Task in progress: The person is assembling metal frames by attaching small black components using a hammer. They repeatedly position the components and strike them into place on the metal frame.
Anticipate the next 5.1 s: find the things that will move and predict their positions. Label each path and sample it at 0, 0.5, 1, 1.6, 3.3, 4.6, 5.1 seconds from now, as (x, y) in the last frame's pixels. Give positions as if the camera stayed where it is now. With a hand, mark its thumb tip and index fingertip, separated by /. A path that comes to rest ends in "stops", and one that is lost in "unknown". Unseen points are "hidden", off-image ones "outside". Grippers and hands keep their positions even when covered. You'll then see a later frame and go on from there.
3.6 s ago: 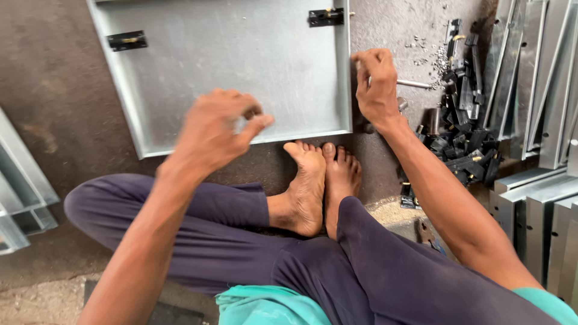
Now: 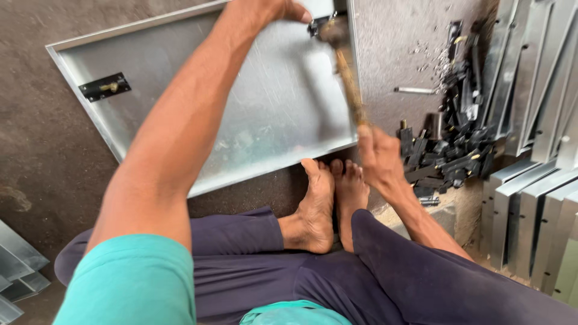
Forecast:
shallow metal tray frame: hidden (223, 98) (229, 83) (211, 97) hidden hidden hidden
shallow metal tray frame: hidden hidden hidden hidden hidden (266, 88) (202, 75)
wooden-handled hammer: (350, 81) (359, 92) (383, 113) (381, 103) (381, 103) hidden (398, 88)
right hand: (379, 135)/(375, 153) (385, 124)/(378, 143) (385, 160)/(382, 170) (314, 146)/(317, 127) (235, 152)/(235, 143) (390, 175)/(392, 159) (409, 135)/(419, 125)

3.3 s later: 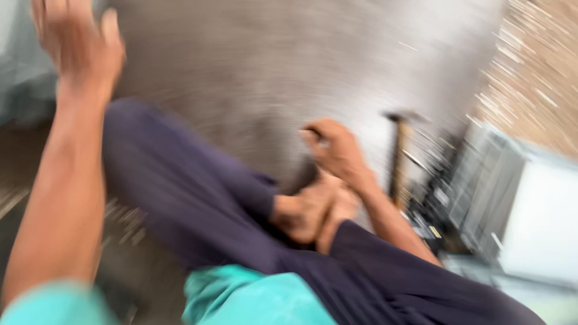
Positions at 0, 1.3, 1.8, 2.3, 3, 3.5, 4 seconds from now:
shallow metal tray frame: hidden (367, 94) (295, 73) (296, 77) (303, 71) (302, 65) (300, 66)
wooden-handled hammer: (399, 158) hidden (416, 153) (405, 143) (428, 107) (458, 110) (502, 134)
left hand: (94, 5)/(89, 0) (303, 91)/(305, 21) (316, 158)/(297, 144) (326, 159)/(297, 152) (342, 103)/(339, 71) (353, 77)/(344, 45) (355, 71)/(344, 40)
right hand: (307, 132)/(308, 126) (415, 198)/(417, 188) (413, 191)/(420, 188) (451, 150)/(476, 173) (452, 129)/(448, 119) (469, 117)/(465, 130) (474, 105)/(463, 123)

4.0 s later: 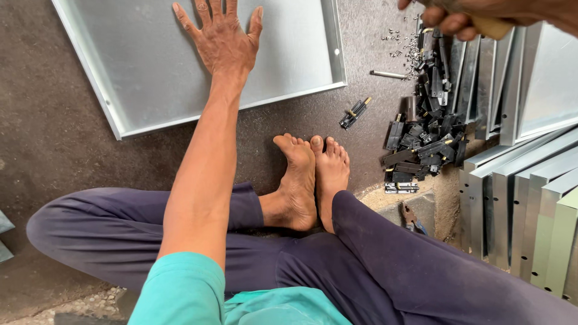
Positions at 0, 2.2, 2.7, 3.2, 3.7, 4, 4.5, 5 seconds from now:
shallow metal tray frame: (199, 34) (193, 50) (193, 50) (189, 78) (240, 84) stops
wooden-handled hammer: (470, 14) (320, 129) (384, 166) (399, 166) (398, 193) stops
black latch with brass pin: (354, 113) (354, 113) (354, 113) (354, 113) (353, 131) (355, 133) (254, 92) (291, 89)
left hand: (260, 10)/outside (115, 28)/outside (300, 107)/(282, 91) (281, 149)/(270, 139) (344, 139)/(348, 130) (343, 129)/(350, 128) (252, 98)/(252, 94) (289, 95)/(287, 85)
right hand: outside/(417, 17) (330, 173)/(337, 141) (384, 210)/(400, 186) (395, 155)/(404, 140) (403, 71)/(407, 58) (394, 64)/(398, 62) (404, 60)/(407, 66) (331, 79)/(326, 71)

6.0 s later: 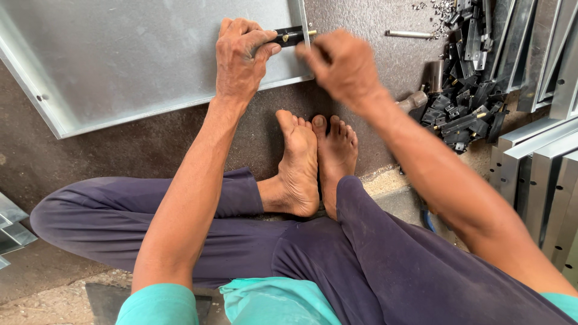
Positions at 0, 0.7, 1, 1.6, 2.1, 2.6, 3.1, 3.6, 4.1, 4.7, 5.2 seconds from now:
wooden-handled hammer: (412, 108) (412, 108) (410, 143) (342, 70) (339, 63) (382, 133) (377, 94) (346, 43) (452, 100) (423, 103) (467, 41)
black latch with brass pin: (285, 37) (294, 28) (299, 30) (265, 47) (266, 49) (261, 43) stops
thin steel punch: (409, 34) (409, 34) (409, 34) (409, 34) (409, 34) (398, 26) (293, 10) (290, 11) (338, 32) (395, 129) (395, 129)
short thick steel punch: (435, 75) (435, 75) (435, 75) (435, 75) (435, 75) (435, 75) (435, 75) hidden hidden outside (311, 20)
left hand: (280, 46)/(276, 35) (289, 40)/(285, 29) (295, 40)/(287, 30) (287, 34)/(275, 37) (286, 36)/(276, 35) (391, 23)/(401, 19) (298, 15)/(303, 4) (295, 19)/(302, 5) (340, 38)/(344, 33) (351, 7)/outside (301, 23)/(313, 1)
right hand: (305, 45)/(318, 46) (320, 63)/(329, 54) (405, 165)/(428, 157) (347, 113)/(350, 123) (350, 108)/(355, 122) (385, 170)/(388, 182) (388, 134)/(387, 150) (370, 104)/(383, 122) (437, 142)/(430, 163) (419, 154)/(410, 167) (444, 130)/(426, 137)

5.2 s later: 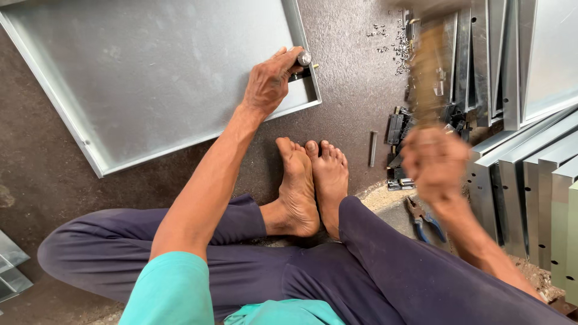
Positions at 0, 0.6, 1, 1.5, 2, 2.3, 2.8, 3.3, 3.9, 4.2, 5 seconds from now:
shallow metal tray frame: (167, 61) (167, 61) (167, 61) (167, 61) (167, 61) (172, 56) (181, 72) (198, 80) (187, 79) (181, 77) (178, 63)
wooden-handled hammer: (428, 72) (562, 98) (371, 125) (397, 132) (397, 132) (397, 132) (397, 132) (378, 102) (340, 101) (339, 93) (347, 87)
black latch with brass pin: (298, 74) (298, 74) (312, 69) (322, 65) (295, 56) stops
short thick steel punch: (302, 61) (302, 49) (294, 67) (367, 130) stops
left hand: (293, 64)/(302, 47) (294, 59)/(301, 40) (304, 68)/(309, 51) (302, 80)/(298, 67) (285, 116)/(274, 100) (278, 85)/(268, 83) (275, 101)/(264, 94) (274, 105)/(267, 99) (276, 105)/(268, 99) (275, 105)/(267, 100) (284, 44)/(273, 42)
right hand: (424, 140)/(409, 149) (457, 140)/(434, 134) (382, 154)/(388, 164) (410, 59)/(417, 47) (401, 83)/(404, 85) (309, 93)/(315, 93) (394, 147)/(413, 134) (376, 153)/(377, 152) (345, 139)/(348, 154) (346, 135)/(349, 149) (354, 130)/(352, 146)

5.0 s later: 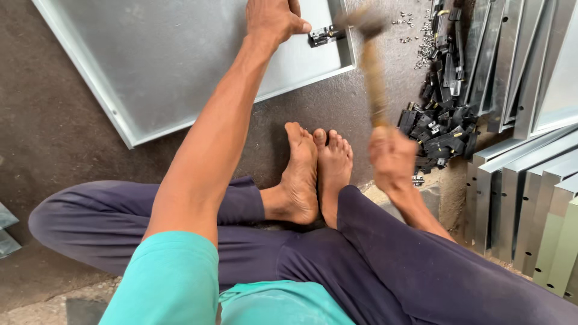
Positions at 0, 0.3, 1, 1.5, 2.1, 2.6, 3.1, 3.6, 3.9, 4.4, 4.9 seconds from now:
shallow metal tray frame: (194, 34) (194, 34) (194, 34) (194, 34) (194, 34) (197, 26) outside outside (168, 32) (186, 45) (176, 50)
wooden-handled hammer: (374, 77) (371, 90) (412, 64) (521, 100) (352, 112) (403, 93) (442, 104) stops
black latch with brass pin: (326, 35) (326, 35) (326, 35) (326, 35) (326, 35) (326, 35) outside outside outside (63, 25) (63, 25)
black latch with brass pin: hidden hidden hidden hidden hidden hidden hidden hidden hidden (438, 12) (360, 57)
left hand: (308, 25)/(296, 22) (310, 28)/(296, 22) (302, 27)/(297, 13) (299, 26)/(297, 10) (298, 29)/(296, 24) (319, 39)/(301, 23) (313, 43)/(288, 31) outside (211, 125)/(202, 127) (269, 117)/(250, 114) (360, 66)/(347, 29)
right hand: (377, 123)/(370, 140) (377, 133)/(369, 145) (388, 141)/(374, 149) (416, 132)/(395, 136) (383, 153)/(379, 151) (412, 130)/(428, 118) (424, 182)/(417, 167) (297, 4)/outside (276, 118)/(269, 114) (435, 10)/(440, 16) (388, 59)/(392, 47)

